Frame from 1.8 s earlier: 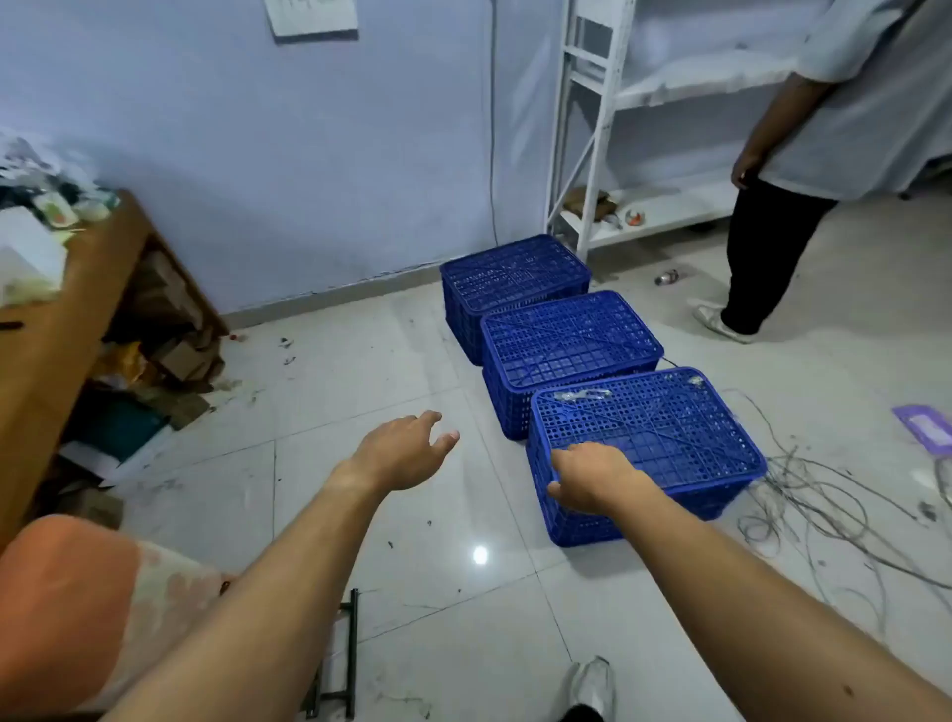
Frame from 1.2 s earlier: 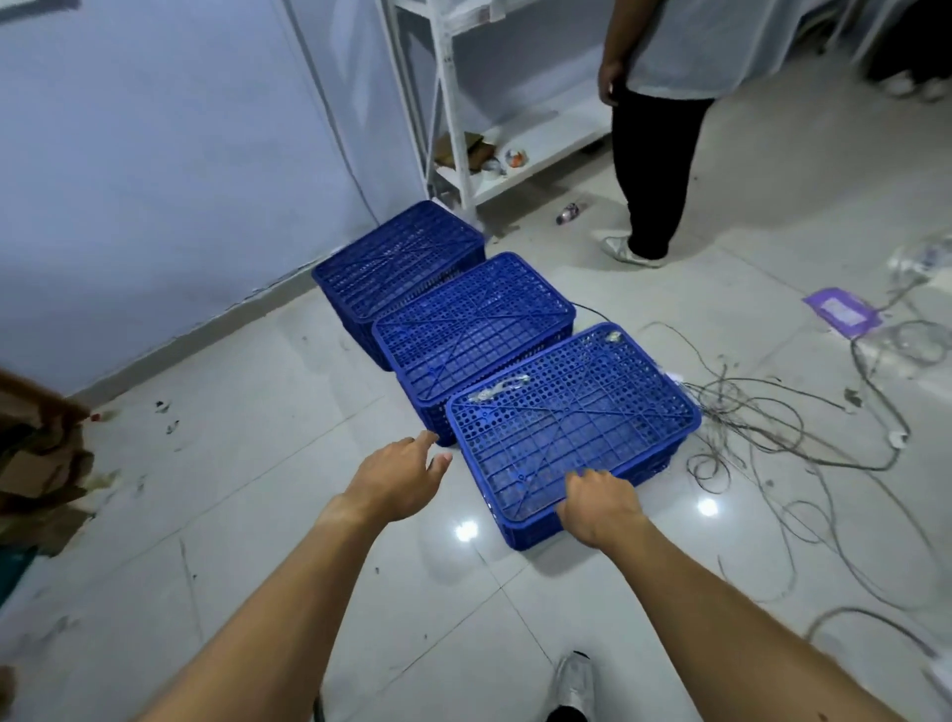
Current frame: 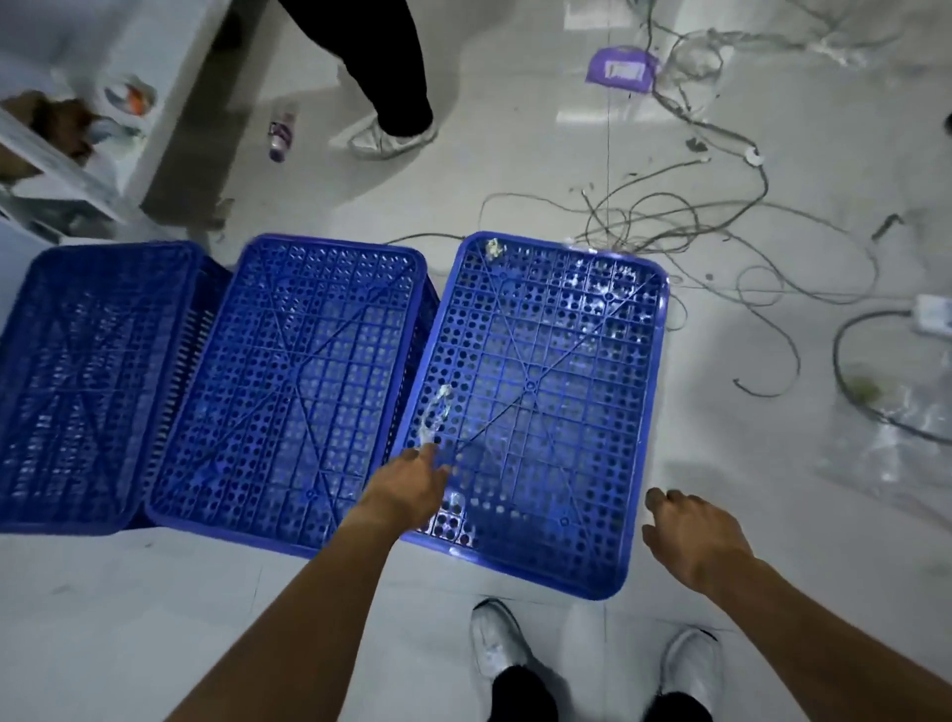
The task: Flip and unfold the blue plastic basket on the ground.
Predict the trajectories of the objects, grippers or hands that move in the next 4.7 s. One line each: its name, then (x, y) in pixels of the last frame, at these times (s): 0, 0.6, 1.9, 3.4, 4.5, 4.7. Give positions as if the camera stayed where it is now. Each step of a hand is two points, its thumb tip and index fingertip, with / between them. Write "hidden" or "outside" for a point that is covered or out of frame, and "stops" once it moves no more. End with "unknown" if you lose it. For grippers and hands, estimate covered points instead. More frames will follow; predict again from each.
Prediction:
blue perforated plastic basket: (533, 405) (532, 399) (591, 418) (689, 422) (613, 415) (599, 410)
left hand: (445, 463)/(432, 446) (430, 474)/(412, 445) (485, 498)/(453, 467) (728, 500)/(719, 507) (590, 453)/(558, 446) (542, 445)/(509, 435)
right hand: (648, 515)/(649, 497) (604, 522)/(629, 492) (702, 541)/(732, 534) (836, 551)/(862, 540) (683, 499)/(698, 500) (685, 514)/(720, 513)

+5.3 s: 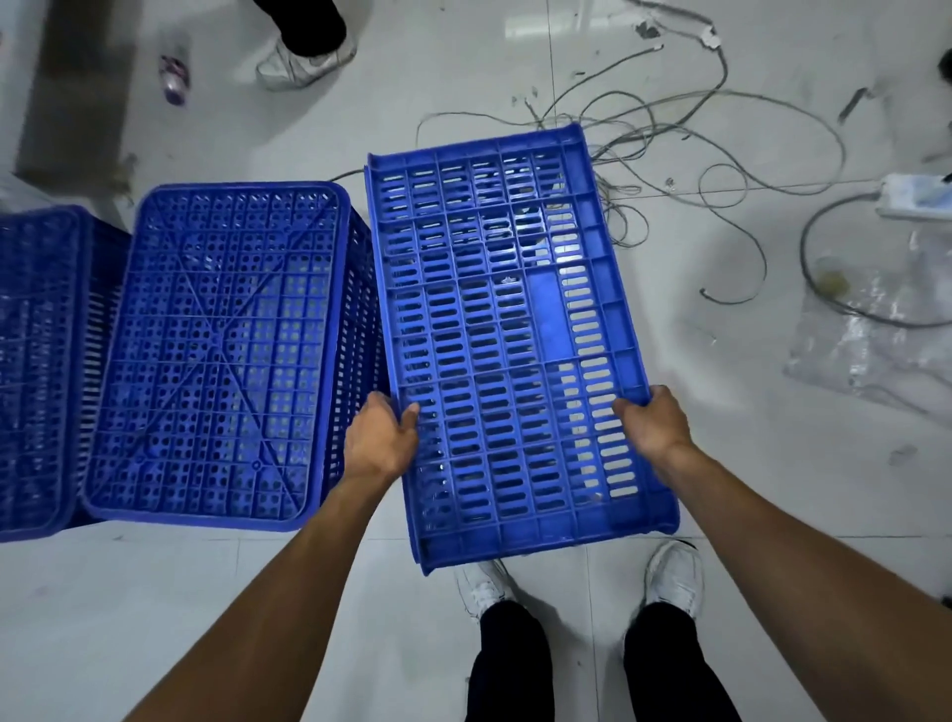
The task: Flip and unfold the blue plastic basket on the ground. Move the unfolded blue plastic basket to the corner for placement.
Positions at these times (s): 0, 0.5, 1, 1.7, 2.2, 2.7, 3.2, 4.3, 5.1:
blue perforated plastic basket: (513, 345) (574, 363) (658, 372) (692, 371) (650, 364) (593, 394) (544, 397) (533, 391) (655, 452)
left hand: (414, 403)/(390, 409) (468, 416)/(444, 423) (546, 423)/(519, 427) (562, 420)/(537, 425) (566, 400)/(545, 390) (522, 395)/(487, 397) (433, 430)/(419, 432) (408, 410)/(387, 410) (308, 527)/(255, 540)
right hand: (615, 400)/(637, 397) (671, 422)/(676, 429) (761, 440)/(764, 457) (816, 451)/(808, 456) (698, 444)/(710, 450) (508, 487)/(537, 481) (599, 402)/(629, 396) (648, 354)/(664, 347) (938, 264)/(950, 210)

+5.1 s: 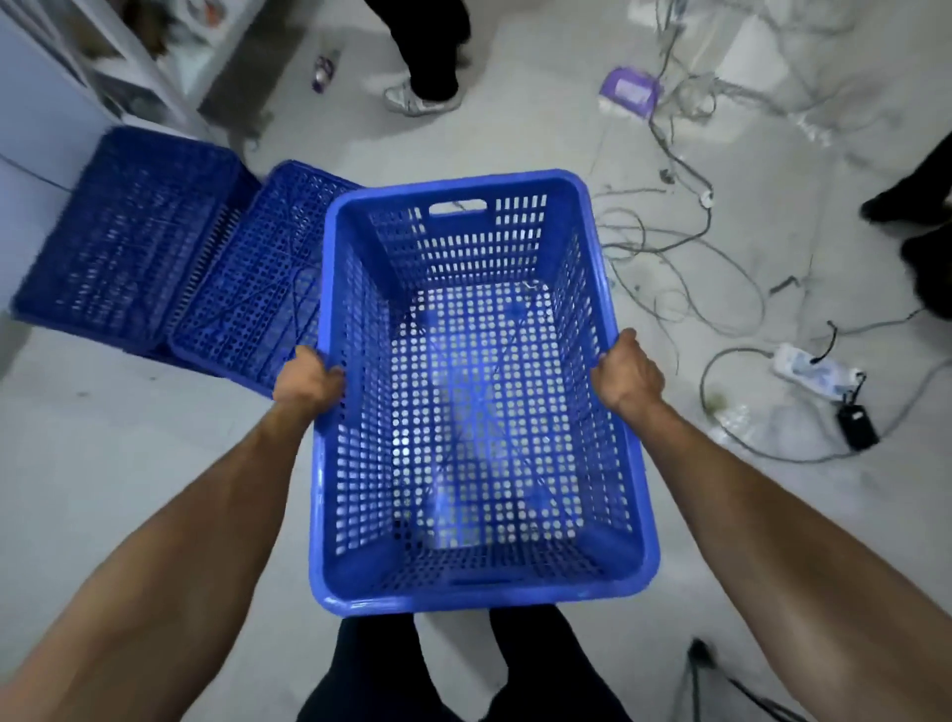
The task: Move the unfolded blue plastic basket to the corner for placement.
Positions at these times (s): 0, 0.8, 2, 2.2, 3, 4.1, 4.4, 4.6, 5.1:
blue perforated plastic basket: (479, 395) (226, 451) outside outside outside outside (3, 489) (5, 488) outside
left hand: (337, 371)/(313, 369) outside outside outside outside outside outside outside outside
right hand: (602, 364)/(622, 349) (228, 326)/(260, 309) outside outside outside outside outside outside outside

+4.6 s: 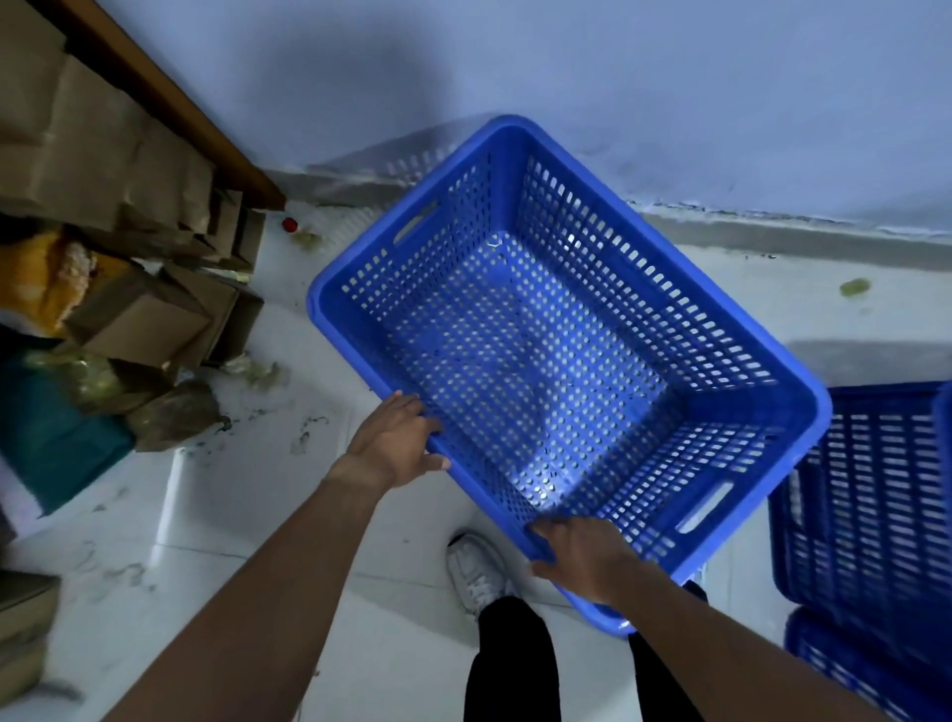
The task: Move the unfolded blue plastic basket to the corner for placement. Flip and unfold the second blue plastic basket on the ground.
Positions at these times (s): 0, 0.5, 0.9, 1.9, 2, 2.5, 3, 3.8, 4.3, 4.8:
blue perforated plastic basket: (553, 369) (563, 351) (604, 302) (590, 277) (586, 277) (622, 272) (553, 222) stops
left hand: (453, 456)/(442, 420) (471, 460)/(461, 421) (490, 429)/(498, 403) (456, 413)/(465, 389) (453, 413)/(459, 391) (494, 395)/(479, 373) outside unknown
right hand: (530, 559)/(531, 516) (581, 532)/(574, 510) (724, 503)/(716, 477) (713, 424)/(703, 417) (708, 423)/(697, 416) (759, 403)/(736, 390) outside unknown

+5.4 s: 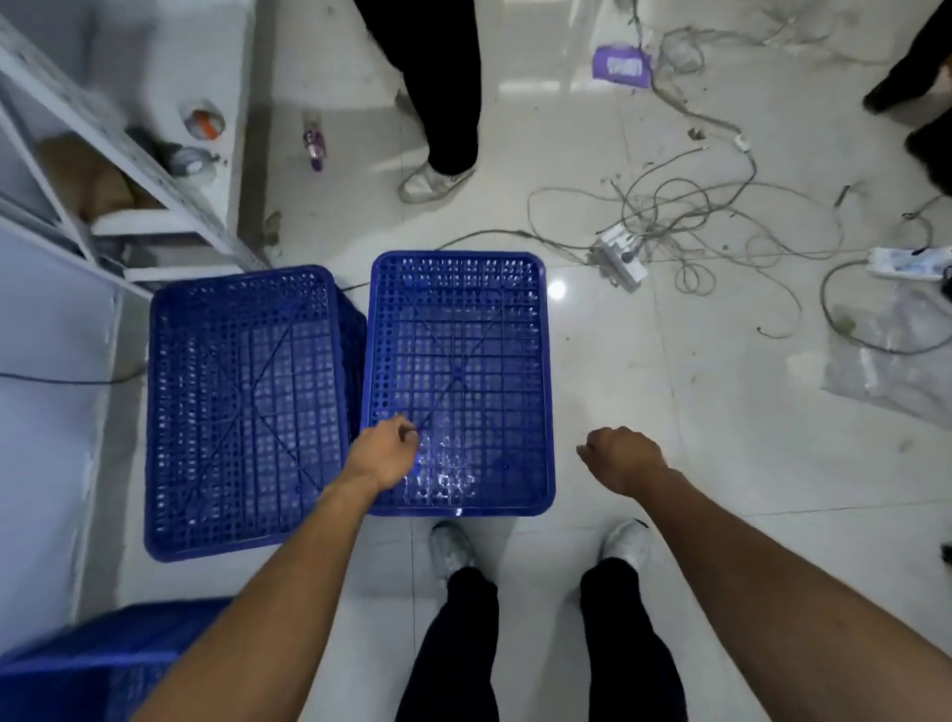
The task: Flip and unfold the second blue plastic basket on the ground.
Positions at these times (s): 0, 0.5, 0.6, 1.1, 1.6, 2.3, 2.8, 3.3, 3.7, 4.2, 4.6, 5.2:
dark blue perforated plastic basket: (458, 383) (456, 377) (457, 375) (458, 372) (484, 381) (590, 364) (598, 364) (602, 366) (591, 364) (557, 372) (504, 379) (485, 379)
left hand: (412, 429)/(414, 433) (416, 438)/(399, 414) (411, 435)/(394, 408) (387, 439)/(363, 401) (422, 447)/(387, 429) (541, 424)/(505, 401) (571, 432)/(545, 387) (652, 414)/(639, 393) (648, 384)/(638, 397) (555, 393)/(533, 399) (430, 407)/(413, 410) (416, 421)/(406, 427)
right hand: (583, 442)/(599, 454) (539, 428)/(556, 433) (535, 420)/(553, 423) (542, 408)/(558, 408) (570, 409)/(584, 406) (682, 395)/(695, 388) (698, 393)/(703, 387) (699, 392)/(702, 399) (644, 388)/(653, 388) (561, 394)/(556, 385) (547, 403)/(554, 393) (537, 400)/(554, 404)

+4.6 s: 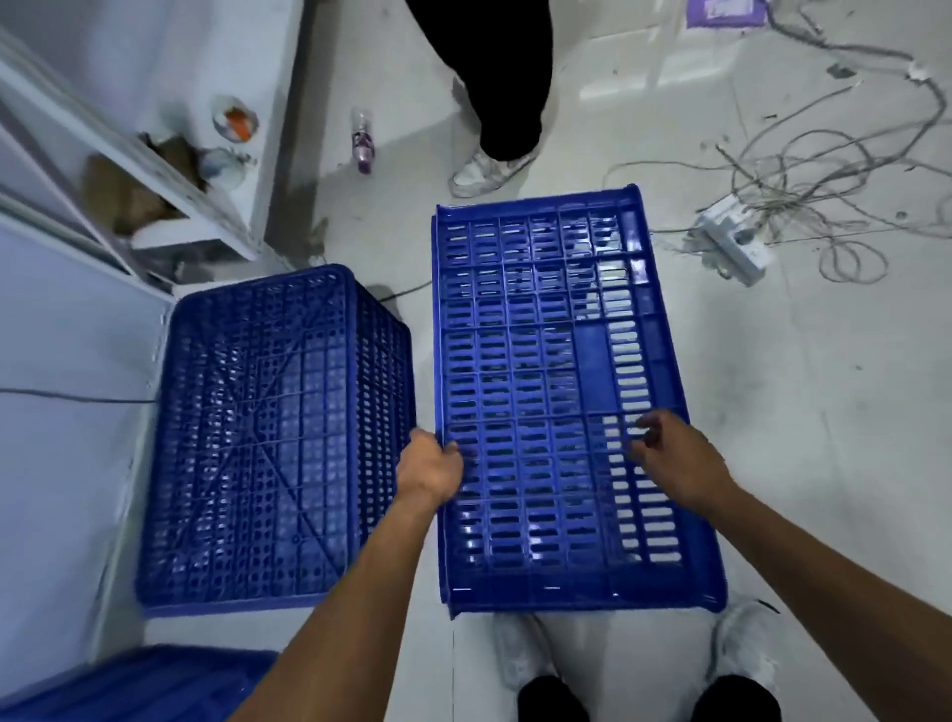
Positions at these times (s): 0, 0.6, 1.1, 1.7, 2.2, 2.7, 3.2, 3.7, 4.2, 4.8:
dark blue perforated plastic basket: (562, 402) (533, 402) (554, 400) (720, 378) (700, 395) (621, 425) (547, 437) (538, 431) (536, 428) (575, 452)
left hand: (451, 440)/(430, 443) (434, 460)/(421, 467) (498, 453)/(433, 438) (644, 431)/(597, 435) (673, 396)/(671, 395) (549, 439)/(523, 427) (436, 483)/(428, 485) (428, 485)/(414, 482) (419, 481)/(405, 466) (410, 480)/(408, 477)
right hand: (626, 440)/(638, 424) (609, 434)/(638, 440) (647, 439)/(647, 442) (833, 394)/(838, 419) (740, 424)/(765, 455) (558, 479)/(569, 485) (645, 445)/(663, 435) (656, 412)/(680, 402) (668, 411)/(678, 396) (735, 404)/(744, 393)

